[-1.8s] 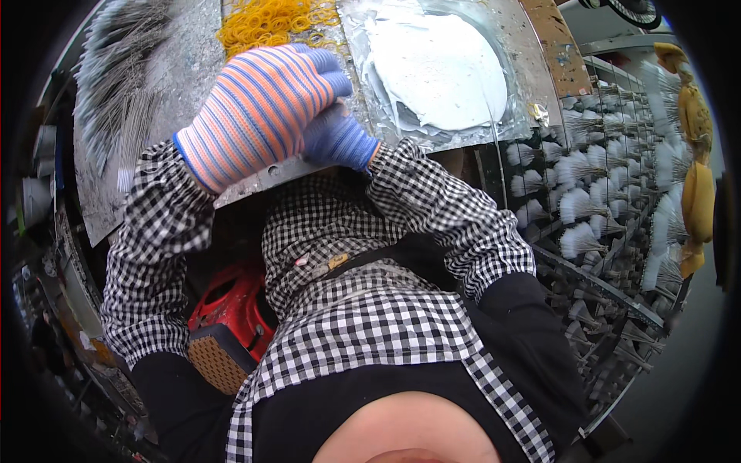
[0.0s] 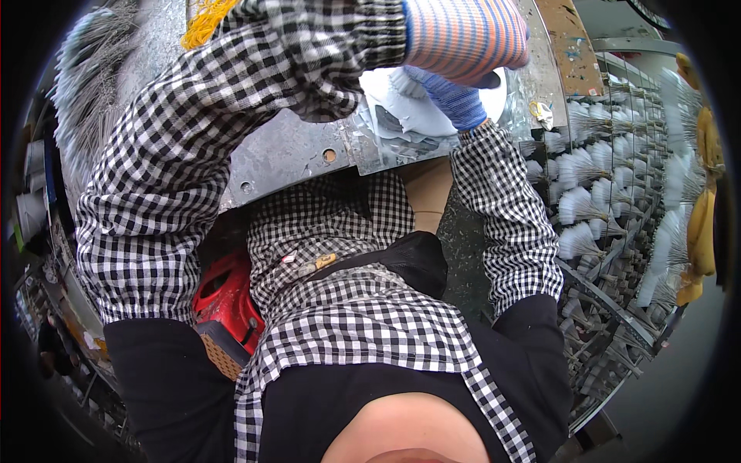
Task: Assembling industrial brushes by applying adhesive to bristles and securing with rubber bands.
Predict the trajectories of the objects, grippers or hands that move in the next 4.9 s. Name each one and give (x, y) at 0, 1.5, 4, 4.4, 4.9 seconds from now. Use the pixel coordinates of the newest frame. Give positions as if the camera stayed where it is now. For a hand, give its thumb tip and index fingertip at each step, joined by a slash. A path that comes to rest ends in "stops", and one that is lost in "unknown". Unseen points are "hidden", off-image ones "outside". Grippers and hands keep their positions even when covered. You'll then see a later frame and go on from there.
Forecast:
bundle of white-tipped wire brushes: (408, 81) (408, 86) (166, 103) (162, 84) (232, 123)
left hand: (482, 69)/(476, 49) (494, 79)/(486, 58) (209, 103)/(202, 90) (194, 64)/(194, 65) (248, 118)/(245, 112)
right hand: (412, 73)/(406, 45) (407, 81)/(406, 55) (249, 32)/(247, 27) (230, 46)/(187, 73) (209, 83)/(212, 18)

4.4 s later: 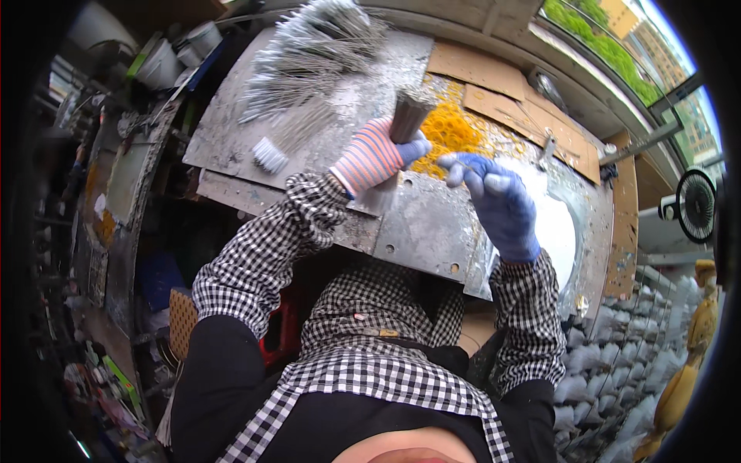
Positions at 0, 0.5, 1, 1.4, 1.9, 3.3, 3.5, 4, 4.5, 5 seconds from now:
bundle of white-tipped wire brushes: (399, 137) (412, 199) (433, 214) (434, 217) (429, 223) (406, 185) (365, 173) (305, 162) (253, 153) (281, 225)
left hand: (432, 150)/(423, 145) (426, 206)/(423, 200) (443, 232)/(437, 219) (474, 231)/(461, 230) (452, 223)/(441, 195) (371, 175)/(407, 164) (328, 167)/(357, 146) (262, 166)/(295, 130) (216, 169)/(233, 124) (248, 235)/(265, 204)
right hand: (487, 177)/(454, 165) (436, 171)/(459, 133) (443, 182)/(444, 163) (482, 209)/(462, 152) (422, 242)/(410, 240) (510, 288)/(505, 277) (456, 258)/(452, 248) (416, 233)/(413, 224) (417, 227)/(416, 217) (422, 232)/(420, 222)

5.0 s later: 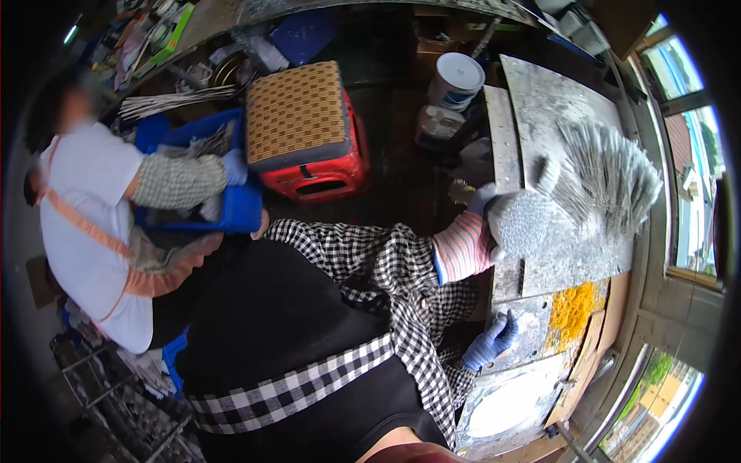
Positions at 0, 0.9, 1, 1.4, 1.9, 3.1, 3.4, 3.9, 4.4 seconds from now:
bundle of white-tipped wire brushes: (515, 225) (488, 202) (484, 200) (450, 206) (445, 219) (546, 341) (559, 399) (543, 412) (540, 421)
thin metal spreading rod: hidden hidden hidden hidden hidden (481, 431) (479, 400) (492, 393) (499, 370)
yellow rubber band: hidden hidden hidden hidden hidden (584, 331) (572, 400) (554, 412) hidden
left hand: (492, 185)/(527, 199) (456, 167)/(491, 177) (452, 164)/(486, 175) (441, 184)/(457, 199) (439, 196)/(455, 208) (563, 343)/(564, 326) (552, 407)/(560, 391) (538, 416)/(546, 402) (534, 433)/(534, 414)
right hand: (503, 320)/(507, 313) (506, 318)/(510, 312) (504, 318)/(507, 312) (493, 313)/(500, 309) (490, 310)/(499, 306) (467, 408)/(477, 411) (442, 405)/(440, 403) (440, 408)/(441, 402) (432, 391)/(434, 385)

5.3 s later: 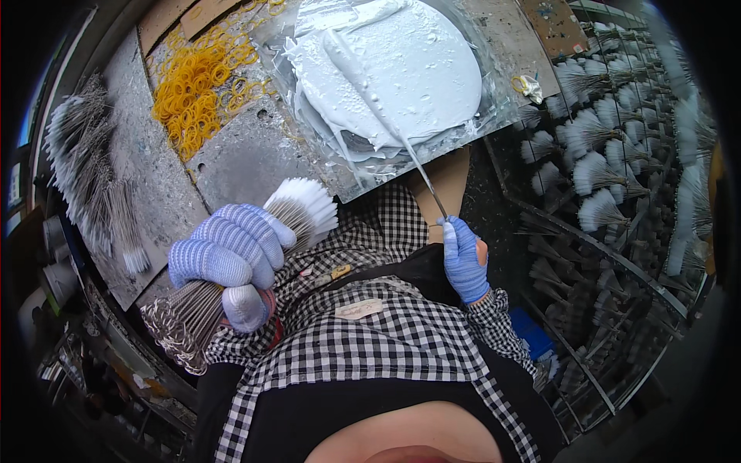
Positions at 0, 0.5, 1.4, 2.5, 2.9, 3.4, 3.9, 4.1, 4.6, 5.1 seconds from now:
bundle of white-tipped wire brushes: (241, 264) (240, 269) (243, 269) (248, 250) (443, 79) (396, 111) hidden hidden hidden hidden
thin metal spreading rod: (394, 130) (384, 132) (377, 134) (453, 99) hidden hidden hidden hidden hidden hidden
left hand: (246, 324)/(239, 277) (243, 328)/(233, 275) (248, 324)/(244, 274) (248, 283)/(236, 211) (486, 102)/(472, 73) (482, 99)/(505, 61) (445, 104)/(470, 73) (445, 105)/(469, 75) (439, 112)/(453, 87) (432, 122)/(446, 97)
right hand: (449, 228)/(447, 220) (445, 226)/(443, 218) (447, 227)/(443, 219) (486, 190)/(494, 176) (378, 148)/(389, 80) (395, 103)/(376, 77) (399, 110)/(386, 87) (401, 116)/(391, 94) unknown

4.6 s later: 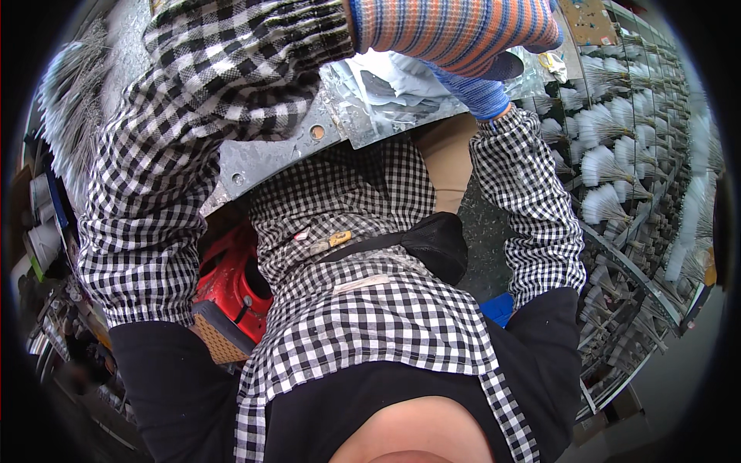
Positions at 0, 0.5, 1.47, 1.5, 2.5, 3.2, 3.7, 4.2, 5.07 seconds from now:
bundle of white-tipped wire brushes: hidden hidden hidden hidden (420, 86) (229, 245) (237, 245) (224, 244) (449, 37)
left hand: (501, 52)/(519, 32) (495, 60)/(513, 40) (521, 69)/(532, 47) (516, 66)/(526, 44) (293, 87)/(358, 89) (256, 248)/(242, 222) (264, 250)/(247, 228) (258, 250)/(236, 227) (540, 15)/outside

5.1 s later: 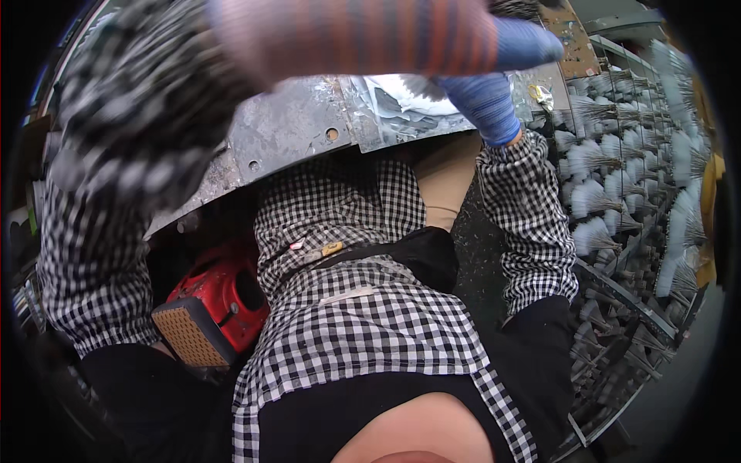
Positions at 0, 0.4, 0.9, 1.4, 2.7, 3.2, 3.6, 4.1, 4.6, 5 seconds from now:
bundle of white-tipped wire brushes: (446, 72) (419, 79) (418, 85) (418, 85) (480, 45) (270, 199) (209, 235) (247, 242) (222, 238) (222, 185)
yellow rubber band: hidden hidden hidden hidden hidden (303, 255) hidden hidden hidden (283, 211)
left hand: (509, 51)/(512, 10) (511, 52)/(509, 29) (511, 60)/(507, 46) (529, 44)/(520, 27) (526, 49)/(533, 11) (231, 166)/(277, 139) (245, 242)/(227, 223) (269, 254)/(261, 227) (256, 247)/(241, 229) (238, 195)/(220, 147)
right hand: (418, 69)/(411, 39) (424, 68)/(406, 50) (408, 95)/(404, 62) (413, 91)/(404, 63) (409, 76)/(410, 48) (266, 201)/(221, 187) (308, 241)/(289, 232) (296, 250)/(282, 244) (299, 254)/(285, 241) (278, 223)/(263, 177)

